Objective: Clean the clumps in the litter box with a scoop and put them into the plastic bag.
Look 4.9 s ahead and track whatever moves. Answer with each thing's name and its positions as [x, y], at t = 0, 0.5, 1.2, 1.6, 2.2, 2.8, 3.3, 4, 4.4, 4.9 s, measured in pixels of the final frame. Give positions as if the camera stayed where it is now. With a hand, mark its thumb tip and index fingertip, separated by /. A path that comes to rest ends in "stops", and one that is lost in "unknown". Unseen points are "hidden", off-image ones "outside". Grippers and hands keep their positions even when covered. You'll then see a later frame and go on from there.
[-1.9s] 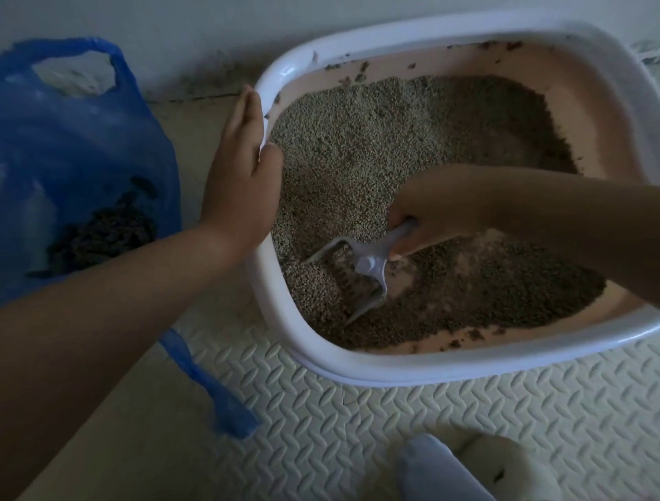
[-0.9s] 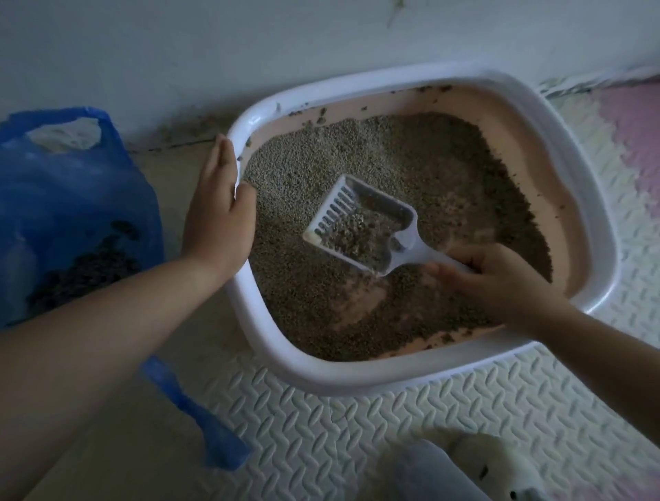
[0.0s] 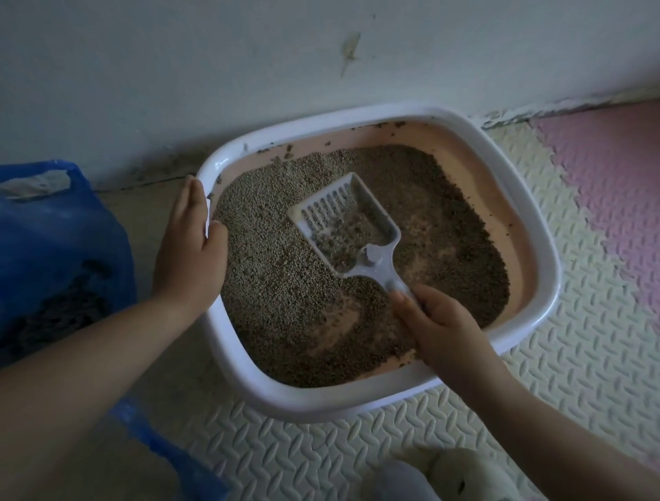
gray slotted litter scoop: [359, 240] [354, 240] [312, 239] [150, 279] [46, 281] [71, 299] [87, 289] [398, 275] [423, 307] [419, 305]
blue plastic bag: [64, 281] [64, 281] [64, 281] [64, 281] [28, 329] [5, 338] outside [50, 304] stops
left hand: [213, 213]/[194, 173] [214, 217]/[197, 174] [212, 221]/[186, 170] outside outside outside outside [254, 288]/[238, 238] [251, 288]/[249, 267] [248, 290]/[247, 268]
right hand: [391, 287]/[408, 324] [391, 278]/[396, 316] [342, 282]/[360, 317] [171, 307]/[195, 338] [81, 286]/[22, 276] [115, 284]/[19, 269] [89, 310]/[120, 321] [432, 331]/[423, 300] [461, 339]/[453, 324] [466, 339]/[464, 326]

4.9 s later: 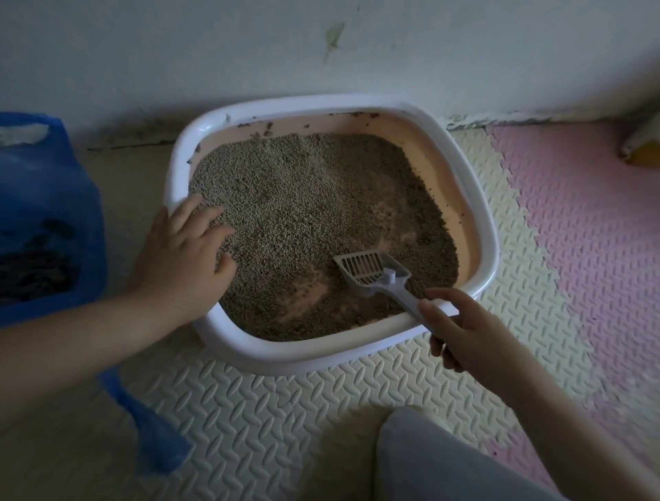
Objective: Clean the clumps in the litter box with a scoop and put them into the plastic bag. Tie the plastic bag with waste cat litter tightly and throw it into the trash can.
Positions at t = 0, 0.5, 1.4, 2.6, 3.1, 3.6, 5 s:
gray slotted litter scoop: [382, 277] [344, 270] stops
blue plastic bag: [49, 238] [49, 238] outside outside outside outside outside
left hand: [226, 253]/[224, 236] [203, 241]/[194, 207] outside unknown
right hand: [419, 300]/[418, 293] [286, 230]/[295, 186] [44, 318]/[41, 293] outside outside outside outside

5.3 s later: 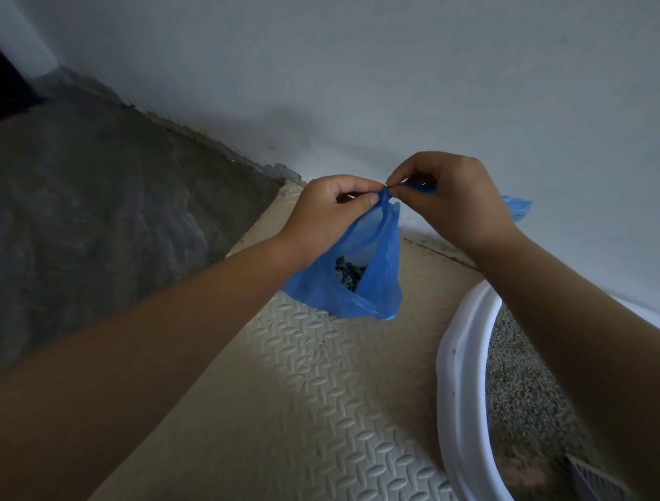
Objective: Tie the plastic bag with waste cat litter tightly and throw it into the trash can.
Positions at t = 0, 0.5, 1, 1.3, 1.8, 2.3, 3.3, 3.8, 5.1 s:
left hand: [377, 195]/[387, 186] [388, 197]/[383, 186] [371, 181]/[374, 184] [375, 182]/[380, 184] [350, 183]/[347, 191] [358, 190]/[359, 197] [322, 219]/[335, 219] [367, 232]/[361, 221] [358, 231]/[355, 228]
right hand: [392, 188]/[389, 185] [391, 185]/[394, 165] [399, 199]/[399, 193] [392, 171]/[385, 172] [432, 171]/[422, 176] [374, 223]/[379, 190] [376, 213]/[365, 213] [380, 212]/[370, 213] [381, 211]/[375, 221]

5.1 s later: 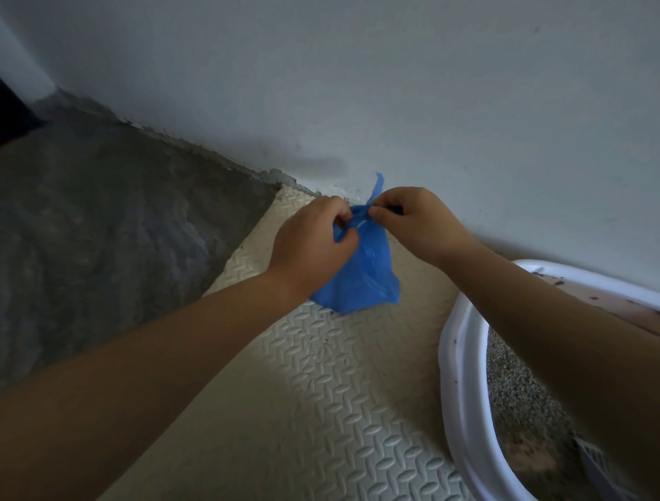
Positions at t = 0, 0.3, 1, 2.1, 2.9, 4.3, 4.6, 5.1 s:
blue plastic bag: [359, 271] [351, 265] [343, 261] [336, 272] [334, 269] [337, 270] [337, 272] [323, 253]
left hand: [351, 228]/[348, 225] [340, 216]/[338, 219] [335, 200]/[328, 207] [253, 247]/[245, 255] [281, 180]/[274, 191] [346, 208]/[351, 213] [348, 203]/[347, 220] [344, 183]/[349, 201]
right hand: [371, 207]/[367, 218] [374, 204]/[366, 203] [400, 208]/[395, 204] [439, 228]/[434, 230] [415, 191]/[412, 191] [342, 170]/[341, 171] [341, 163]/[343, 164] [300, 272]/[342, 237]

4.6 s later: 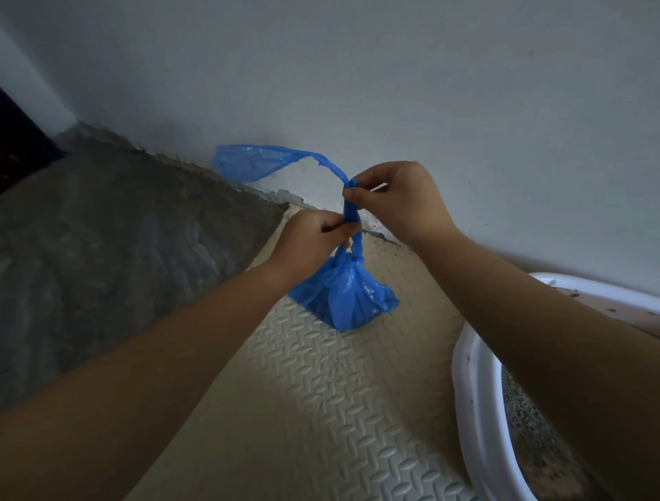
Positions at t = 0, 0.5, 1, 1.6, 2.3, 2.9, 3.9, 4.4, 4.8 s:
blue plastic bag: [345, 291] [332, 277] [341, 264] hidden hidden hidden hidden hidden hidden
left hand: [354, 223]/[354, 240] [349, 204]/[355, 221] [182, 34]/[189, 31] unknown
right hand: [346, 185]/[348, 186] [309, 291]/[349, 255] [360, 161]/[350, 147] unknown

